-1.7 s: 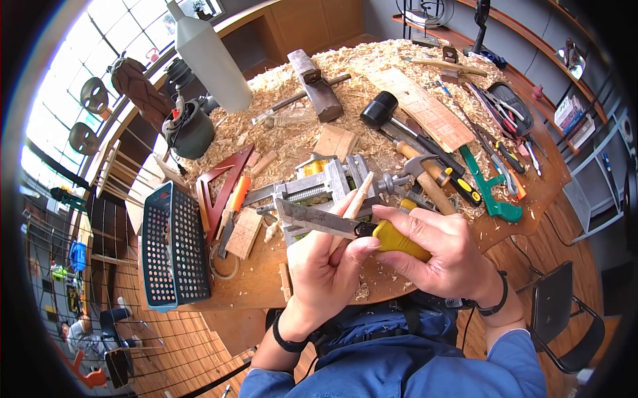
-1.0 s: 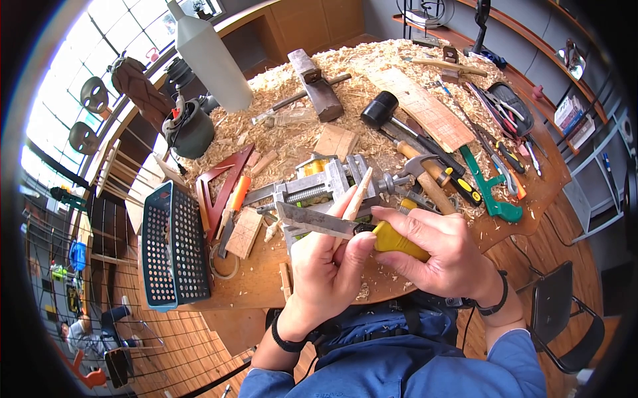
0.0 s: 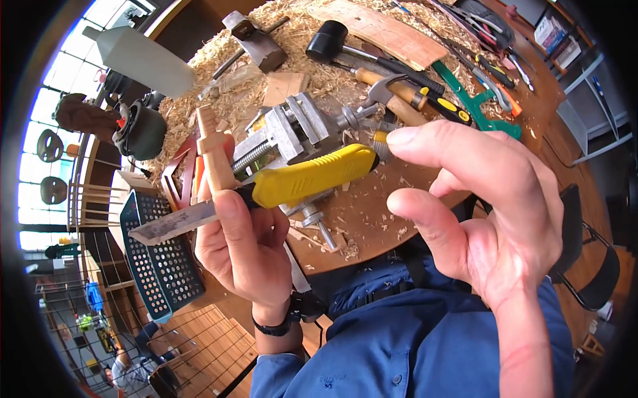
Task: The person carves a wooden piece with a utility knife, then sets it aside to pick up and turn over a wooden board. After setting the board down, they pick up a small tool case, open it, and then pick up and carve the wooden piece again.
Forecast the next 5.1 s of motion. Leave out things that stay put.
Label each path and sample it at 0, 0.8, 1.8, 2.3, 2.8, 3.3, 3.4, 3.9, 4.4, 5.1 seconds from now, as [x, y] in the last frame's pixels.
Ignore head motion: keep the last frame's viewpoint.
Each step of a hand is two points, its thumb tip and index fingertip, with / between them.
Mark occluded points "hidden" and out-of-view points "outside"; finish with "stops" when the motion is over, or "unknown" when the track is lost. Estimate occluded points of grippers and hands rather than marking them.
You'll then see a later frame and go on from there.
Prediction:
yellow utility knife: [263, 189] [256, 191] [254, 191] [291, 187] [306, 182] [308, 178] [308, 179] [314, 183] [288, 200] [342, 133]
small carved wooden stick: [216, 161] [206, 161] [201, 163] [252, 147] [250, 155] [262, 150] [260, 151] [265, 154] [251, 173] [258, 176]
left hand: [211, 192]/[214, 146] [199, 195]/[204, 149] [193, 200]/[201, 152] [242, 187]/[262, 139] [277, 198]/[261, 133] [292, 191]/[263, 142] [293, 188]/[265, 139] [292, 193]/[270, 138] [278, 208]/[250, 163] [260, 197]/[253, 157]
right hand: [397, 191]/[422, 129] [402, 222]/[413, 203] [390, 227]/[398, 199] [350, 210]/[309, 141] [334, 220]/[299, 147] [336, 210]/[301, 141] [337, 212]/[301, 143] [344, 218]/[308, 149] [319, 235]/[277, 165] [335, 189]/[341, 132]

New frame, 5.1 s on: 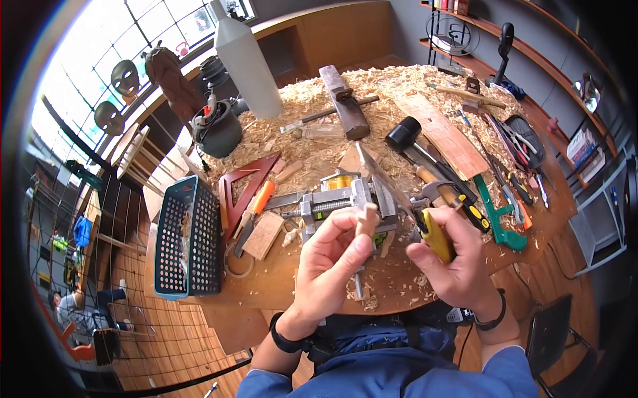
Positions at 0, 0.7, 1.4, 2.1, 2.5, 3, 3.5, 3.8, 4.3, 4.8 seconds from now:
yellow utility knife: [424, 219] [472, 219] [455, 214] [413, 242] [410, 242] [409, 245] stops
small carved wooden stick: [366, 225] [410, 239] [422, 232] [383, 222] [379, 214] [380, 217] [378, 216] [381, 218] stops
left hand: [365, 238]/[365, 212] [406, 257]/[402, 238] [410, 268]/[412, 216] [387, 254]/[393, 210] [395, 244]/[386, 203] [394, 247]/[389, 217] [391, 240]/[379, 200] [391, 252]/[379, 204] [394, 256]/[382, 206] [390, 249]/[378, 200]
right hand: [411, 248]/[422, 218] [436, 239]/[440, 227] [432, 237]/[434, 230] [415, 260]/[421, 231] [411, 261]/[418, 233] [407, 264]/[419, 245] [403, 266]/[415, 247] [406, 273]/[414, 252] [403, 275]/[414, 252] [405, 270]/[410, 247]

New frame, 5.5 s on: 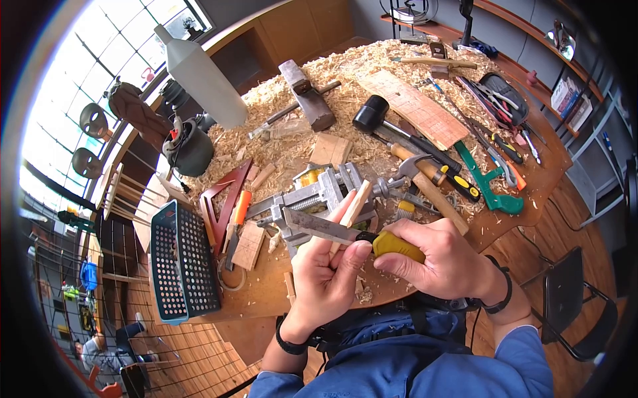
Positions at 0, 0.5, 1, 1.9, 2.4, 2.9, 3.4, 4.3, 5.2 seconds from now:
yellow utility knife: [380, 243] [379, 240] [377, 244] [381, 225] [371, 249] [374, 247] [371, 230] [372, 234] [372, 238]
small carved wooden stick: [350, 216] [349, 216] [350, 218] [343, 229] [350, 228] [353, 223] [348, 212] stops
left hand: [363, 247]/[348, 201] [362, 245]/[345, 199] [364, 245]/[350, 204] [348, 245]/[355, 213] [354, 263]/[360, 217] [364, 252]/[358, 212] [358, 235]/[351, 204] [358, 237]/[347, 204] [360, 240]/[345, 199]
right hand: [377, 267]/[382, 242] [373, 264]/[380, 239] [373, 268]/[379, 242] [374, 249]/[382, 225] [368, 272]/[374, 244] [369, 270]/[379, 245] [366, 247]/[376, 232] [365, 254]/[374, 234] [365, 258]/[372, 234]

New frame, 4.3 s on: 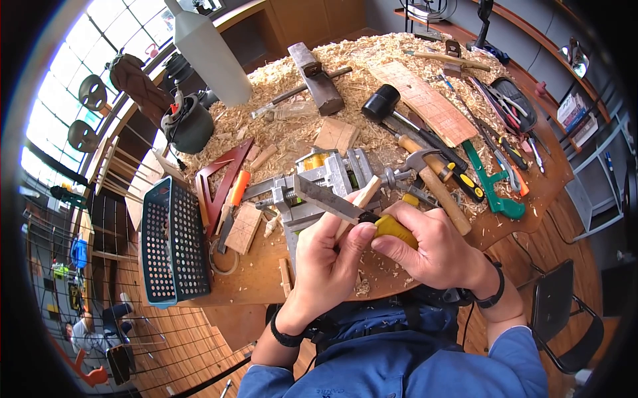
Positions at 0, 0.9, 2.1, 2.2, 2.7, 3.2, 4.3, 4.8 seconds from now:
yellow utility knife: [382, 225] [382, 229] [383, 227] [383, 227] [384, 225] [408, 194] [402, 200] [401, 192]
small carved wooden stick: [360, 203] [357, 204] [359, 206] [359, 207] [346, 221] [359, 201] [359, 197] [359, 194]
left hand: [366, 227]/[356, 191] [369, 230]/[356, 186] [372, 230]/[358, 188] [371, 231]/[357, 189] [373, 228]/[355, 190] [339, 220]/[352, 186] [350, 227]/[348, 186] [358, 224]/[347, 180]
right hand: [374, 246]/[383, 225] [374, 250]/[381, 224] [375, 250]/[381, 225] [375, 249]/[381, 226] [374, 246]/[382, 228] [395, 215]/[406, 209] [394, 218]/[404, 200] [397, 213]/[398, 167]

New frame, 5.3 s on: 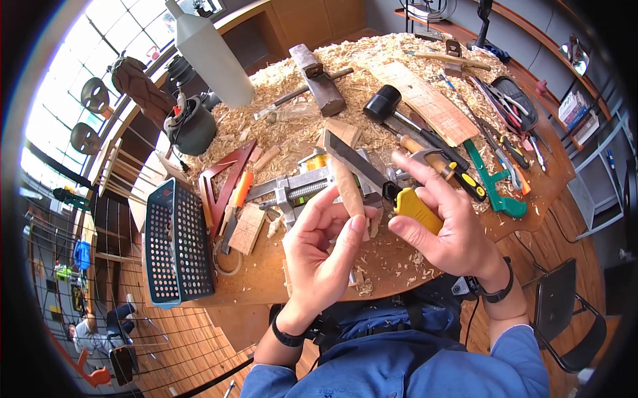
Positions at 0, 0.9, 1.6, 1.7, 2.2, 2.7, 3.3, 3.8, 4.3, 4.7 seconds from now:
yellow utility knife: [403, 198] [447, 180] [443, 193] [452, 193] [423, 198] [392, 224] [390, 229] [388, 226] stops
small carved wooden stick: [348, 189] [377, 169] [380, 220] [383, 221] [358, 203] [360, 201] [370, 204] [369, 204] [366, 205] [357, 198]
left hand: [361, 223]/[343, 179] [360, 218]/[360, 216] [372, 232]/[362, 182] [379, 240]/[374, 198] [363, 230]/[374, 193] [371, 237]/[369, 192] [378, 237]/[377, 202] [374, 232]/[376, 206] [373, 228]/[375, 211] [372, 228]/[367, 206]
right hand: [397, 223]/[399, 162] [412, 200]/[420, 198] [413, 208]/[416, 209] [417, 206]/[418, 205] [404, 229]/[407, 189] [389, 243]/[389, 214] [386, 251]/[388, 217] [383, 250]/[387, 215] [379, 246]/[384, 212] [378, 245]/[384, 215]

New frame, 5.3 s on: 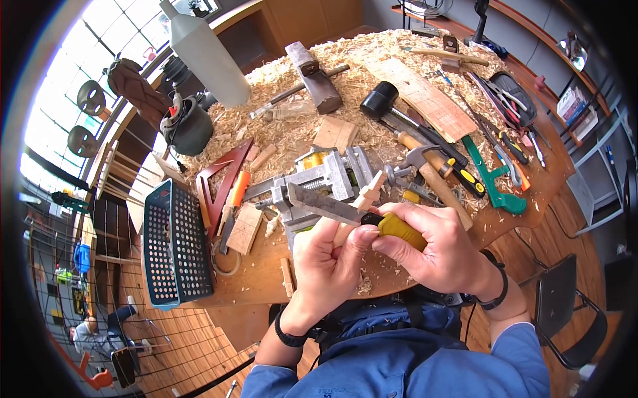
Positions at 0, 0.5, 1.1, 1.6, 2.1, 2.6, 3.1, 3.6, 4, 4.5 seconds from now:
yellow utility knife: [386, 224] [385, 218] [407, 199] [413, 196] [391, 217] stops
small carved wooden stick: [360, 206] [350, 214] [345, 199] [350, 200] [358, 209] stops
left hand: [368, 228]/[365, 213] [367, 222]/[361, 209] [343, 210]/[356, 190] [340, 214]/[355, 185] [362, 230]/[363, 194] [369, 223]/[363, 206] [368, 222]/[362, 207] [367, 222]/[360, 221] stops
right hand: [376, 247]/[380, 215] [373, 238]/[387, 209] [395, 214]/[404, 203] [397, 211]/[404, 200] [380, 239]/[389, 207] [375, 241]/[386, 211] stops

